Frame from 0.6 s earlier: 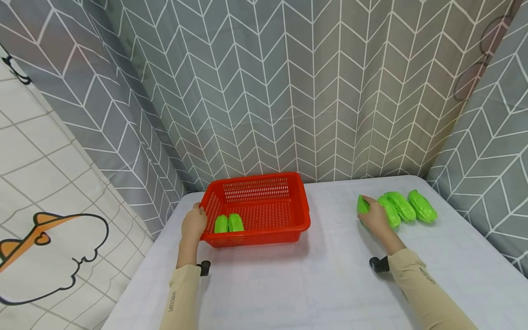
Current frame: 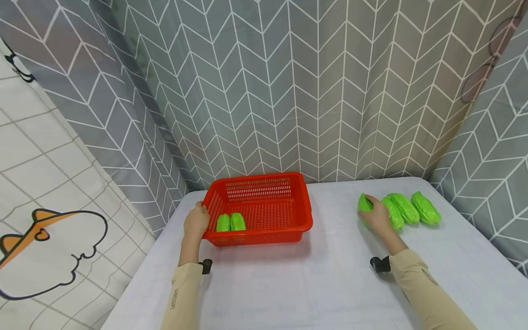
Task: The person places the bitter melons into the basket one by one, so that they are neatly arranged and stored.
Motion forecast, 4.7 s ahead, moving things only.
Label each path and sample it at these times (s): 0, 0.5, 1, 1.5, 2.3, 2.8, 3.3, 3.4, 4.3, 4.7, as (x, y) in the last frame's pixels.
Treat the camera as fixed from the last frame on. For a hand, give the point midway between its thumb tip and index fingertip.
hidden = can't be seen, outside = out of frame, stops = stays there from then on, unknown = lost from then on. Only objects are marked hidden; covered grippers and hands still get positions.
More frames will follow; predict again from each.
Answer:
green bitter melon: (365, 206) (359, 199) (345, 192) (329, 186) (297, 186) (280, 192) (267, 203) (266, 204) (252, 215) (251, 218)
right hand: (364, 204) (358, 194) (344, 186) (326, 180) (293, 178) (275, 185) (261, 196) (259, 198) (245, 212) (243, 214)

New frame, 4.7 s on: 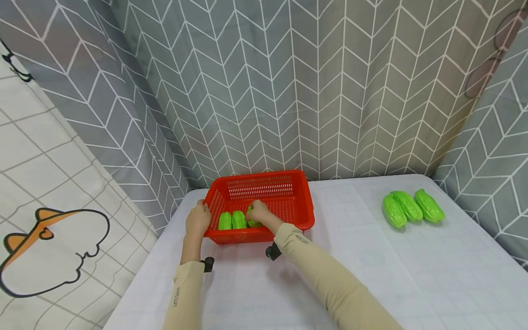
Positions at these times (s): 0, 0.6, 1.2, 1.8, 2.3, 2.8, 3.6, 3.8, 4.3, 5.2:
right hand: (245, 213) (245, 217) (246, 215) (246, 208) (250, 202) (263, 194) (292, 186) (306, 183) (344, 183) (389, 189)

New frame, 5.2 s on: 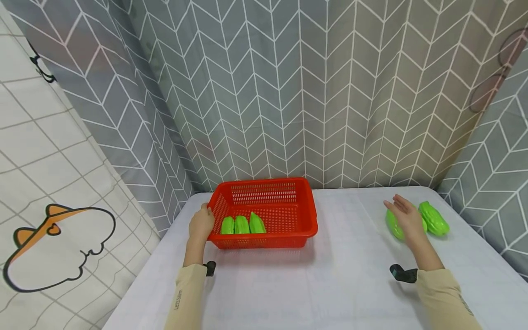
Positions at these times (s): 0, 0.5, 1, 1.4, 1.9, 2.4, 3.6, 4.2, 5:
green bitter melon: (394, 225) (394, 225) (394, 225) (390, 219) hidden hidden (347, 197) (316, 192) (286, 202)
right hand: (393, 199) (398, 203) (396, 204) (392, 212) unknown

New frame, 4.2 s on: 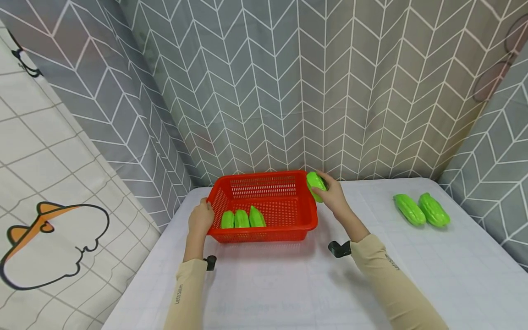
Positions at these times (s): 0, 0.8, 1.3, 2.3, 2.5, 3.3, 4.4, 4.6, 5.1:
green bitter melon: (316, 186) (285, 196) (275, 203) (270, 216) (270, 216) (273, 225) (273, 216) stops
right hand: (315, 180) (279, 190) (269, 198) (263, 210) (264, 210) (267, 216) (268, 208) (268, 210) (270, 202)

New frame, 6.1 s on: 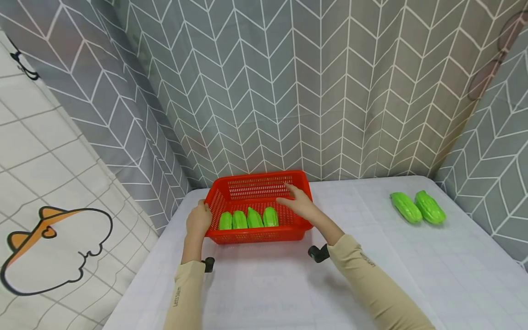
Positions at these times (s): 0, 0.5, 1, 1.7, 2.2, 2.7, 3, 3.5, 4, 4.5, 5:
green bitter melon: (406, 207) (406, 207) (406, 207) (406, 207) (406, 207) (406, 207) (406, 207) (406, 207) (403, 207) (402, 206) (395, 202)
right hand: (280, 192) (296, 183) (316, 183) (345, 186) (371, 188) (399, 186) (407, 187) (410, 192) (407, 197) (408, 200) (399, 197)

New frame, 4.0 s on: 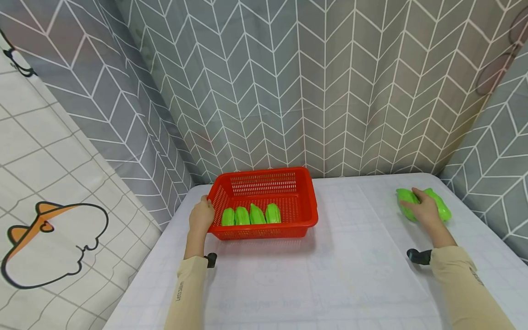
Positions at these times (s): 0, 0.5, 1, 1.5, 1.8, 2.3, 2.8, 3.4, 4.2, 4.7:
green bitter melon: (408, 204) (407, 202) (400, 199) (387, 192) (376, 188) (357, 183) (340, 181) (312, 180) (287, 193) (284, 202)
right hand: (412, 194) (413, 196) (404, 194) (390, 186) (378, 183) (358, 178) (340, 176) (311, 175) (284, 189) (281, 196)

